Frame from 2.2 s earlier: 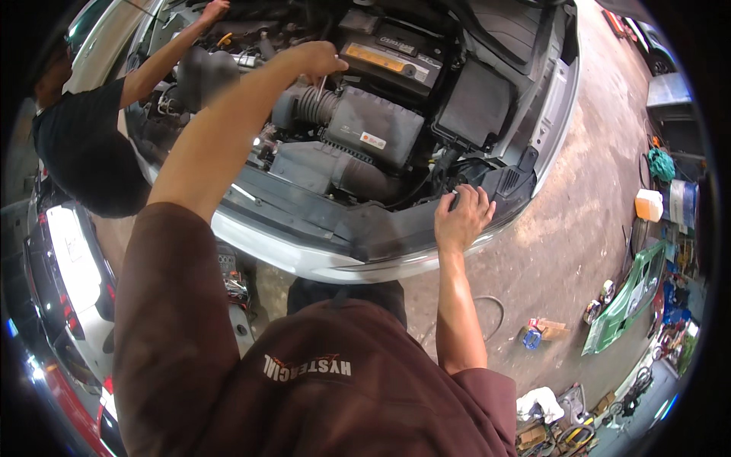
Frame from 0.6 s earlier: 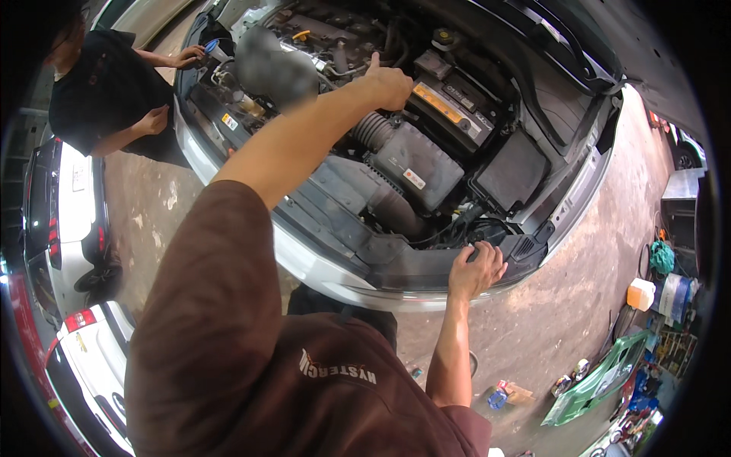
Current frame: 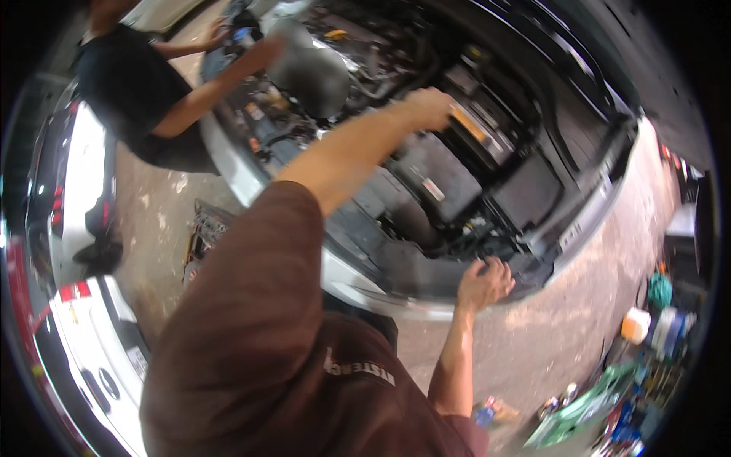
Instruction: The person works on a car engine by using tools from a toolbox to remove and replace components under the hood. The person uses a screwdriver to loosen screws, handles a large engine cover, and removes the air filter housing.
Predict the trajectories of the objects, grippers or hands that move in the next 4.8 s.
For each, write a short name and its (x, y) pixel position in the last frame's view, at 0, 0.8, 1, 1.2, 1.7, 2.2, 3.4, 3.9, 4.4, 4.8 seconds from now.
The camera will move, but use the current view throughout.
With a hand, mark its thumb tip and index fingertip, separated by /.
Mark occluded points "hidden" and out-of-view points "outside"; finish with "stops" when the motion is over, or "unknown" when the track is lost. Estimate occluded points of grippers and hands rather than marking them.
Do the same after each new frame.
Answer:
T-handle socket wrench: (359, 128) (309, 184) (320, 191) (306, 190) stops
left hand: (447, 125)/(443, 114) (305, 160)/(296, 171) (310, 170)/(298, 174) (304, 173)/(288, 169) (445, 228)/(450, 237) (458, 239)/(445, 238) (482, 171)/(480, 174) (409, 192)/(407, 176) (400, 130)/(393, 144) (411, 129)/(397, 146)
right hand: (485, 266)/(491, 261) (485, 265)/(492, 260) (489, 269)/(498, 263) (493, 261)/(502, 255) (465, 210)/(459, 220) (479, 192)/(461, 196) (451, 212)/(453, 203) (478, 201)/(464, 193) (502, 166)/(475, 163) (506, 171)/(488, 174)

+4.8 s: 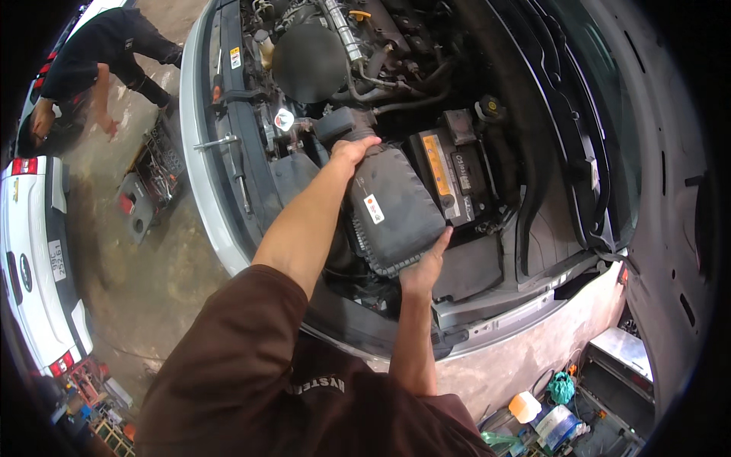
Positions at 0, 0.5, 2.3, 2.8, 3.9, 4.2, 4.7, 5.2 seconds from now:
T-handle socket wrench: (238, 163) (238, 163) (238, 163) (238, 163) (318, 65) (324, 77) (333, 78) (326, 76)
black air filter housing cover: (393, 210) (451, 278) (477, 230) stops
left hand: (380, 142)/(360, 150) (366, 145)/(343, 156) (158, 142)/(163, 133) (196, 119)/(200, 113) (321, 78)/(322, 70) (329, 86)/(330, 81) (318, 91)/(324, 79) (313, 89)/(320, 83)
right hand: (451, 236)/(433, 226) (502, 321)/(497, 299) (362, 136)/(394, 143) (346, 125)/(394, 127) (339, 128)/(388, 131) stops

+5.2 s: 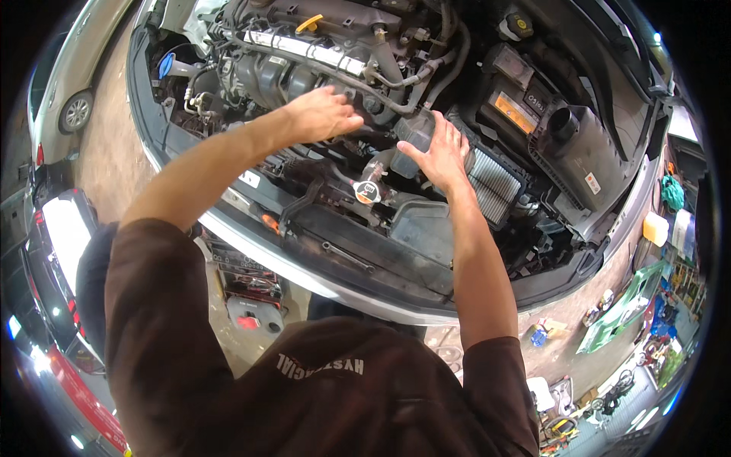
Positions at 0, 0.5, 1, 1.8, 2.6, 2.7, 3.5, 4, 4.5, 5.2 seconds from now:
T-handle socket wrench: (346, 112) (344, 118) (352, 145) (354, 136) (355, 129) (345, 141) (344, 143) (358, 130) (344, 129) (355, 127)
ribbed air intake hose with resonator box: (419, 139) (420, 137) (421, 140) hidden (422, 140) (423, 140) (423, 142) (427, 151) (411, 158) (435, 159)
left hand: (347, 134)/(344, 121) (348, 138)/(343, 121) (359, 130)/(352, 132) (361, 134)/(353, 134) (360, 128)/(338, 124) (361, 128)/(339, 127) (363, 121)/(343, 128) (357, 130)/(342, 124) (358, 119)/(336, 127) (355, 132)/(344, 125)

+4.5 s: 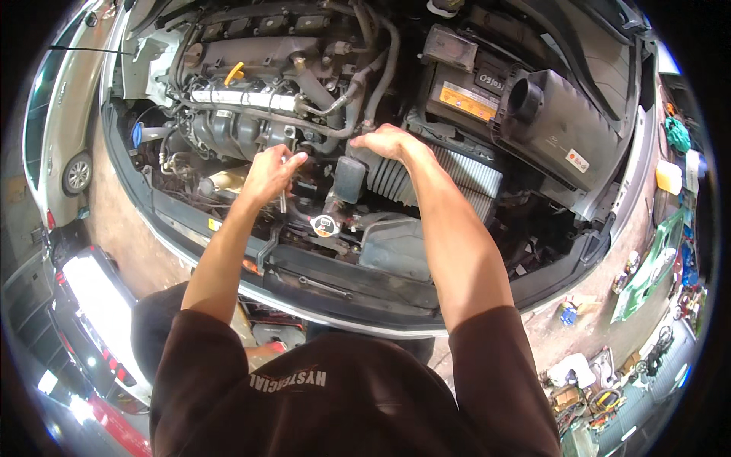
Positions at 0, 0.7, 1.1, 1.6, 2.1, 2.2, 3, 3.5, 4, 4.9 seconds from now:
T-handle socket wrench: (294, 167) (310, 160) (320, 161) (285, 176) (301, 226) (304, 226) (309, 241) (307, 274) (355, 279) (363, 286)
ribbed air intake hose with resonator box: (371, 175) (401, 169) (414, 172) (449, 172) (556, 57) (560, 36) (550, 54) stops
left hand: (305, 153)/(290, 163) (305, 167)/(297, 160) (310, 162)/(302, 161) (256, 180)/(256, 184) (274, 224)/(274, 225) (278, 226)/(279, 226) (284, 245)/(283, 241) (281, 274)/(288, 276) (347, 269)/(343, 274) (341, 293)/(330, 288)
right hand: (353, 145)/(372, 140) (377, 141)/(400, 140) (388, 143)/(409, 151) (419, 135)/(441, 118) (494, 39)/(511, 22) (517, 33)/(530, 13) (508, 11)/outside (578, 258)/(588, 244) (569, 259)/(581, 248) (572, 260)/(577, 247)

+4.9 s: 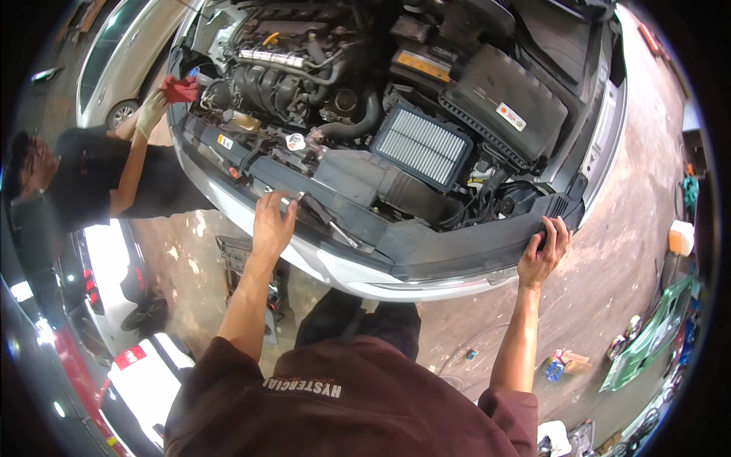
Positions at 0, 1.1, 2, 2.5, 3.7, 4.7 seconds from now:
left hand: (292, 203)/(286, 198) (264, 152)/(266, 145) (243, 184)/(245, 182) (236, 185)/(240, 187) (237, 192)/(250, 210) (239, 195)/(254, 211)
right hand: (541, 234)/(545, 216) (542, 226)/(551, 222) (526, 237)/(531, 225) (529, 249)/(533, 235) (507, 213)/(516, 213) (505, 207)/(511, 215)

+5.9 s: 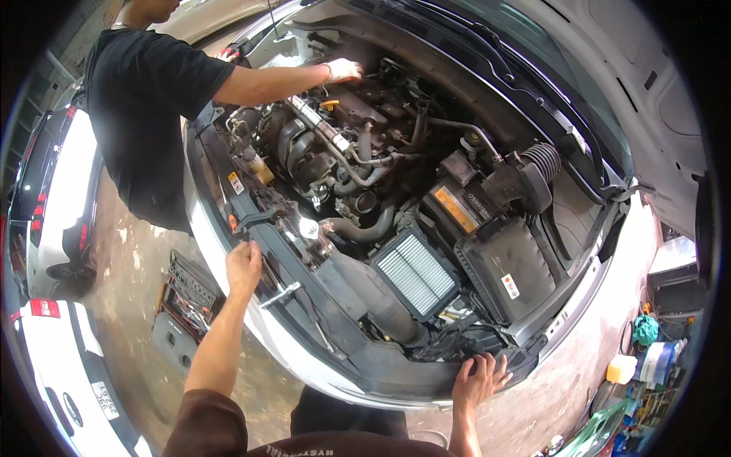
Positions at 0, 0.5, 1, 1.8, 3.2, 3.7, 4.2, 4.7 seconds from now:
left hand: (254, 243)/(251, 259) (260, 242)/(255, 258) (265, 262)/(256, 278) (265, 269)/(258, 282) (272, 251)/(267, 258) (262, 239)/(258, 243) stops
right hand: (472, 362)/(475, 359) (452, 318)/(453, 314) (364, 228)/(364, 246) (360, 240)/(358, 251) (432, 306)/(436, 305) (457, 349)/(464, 347) stops

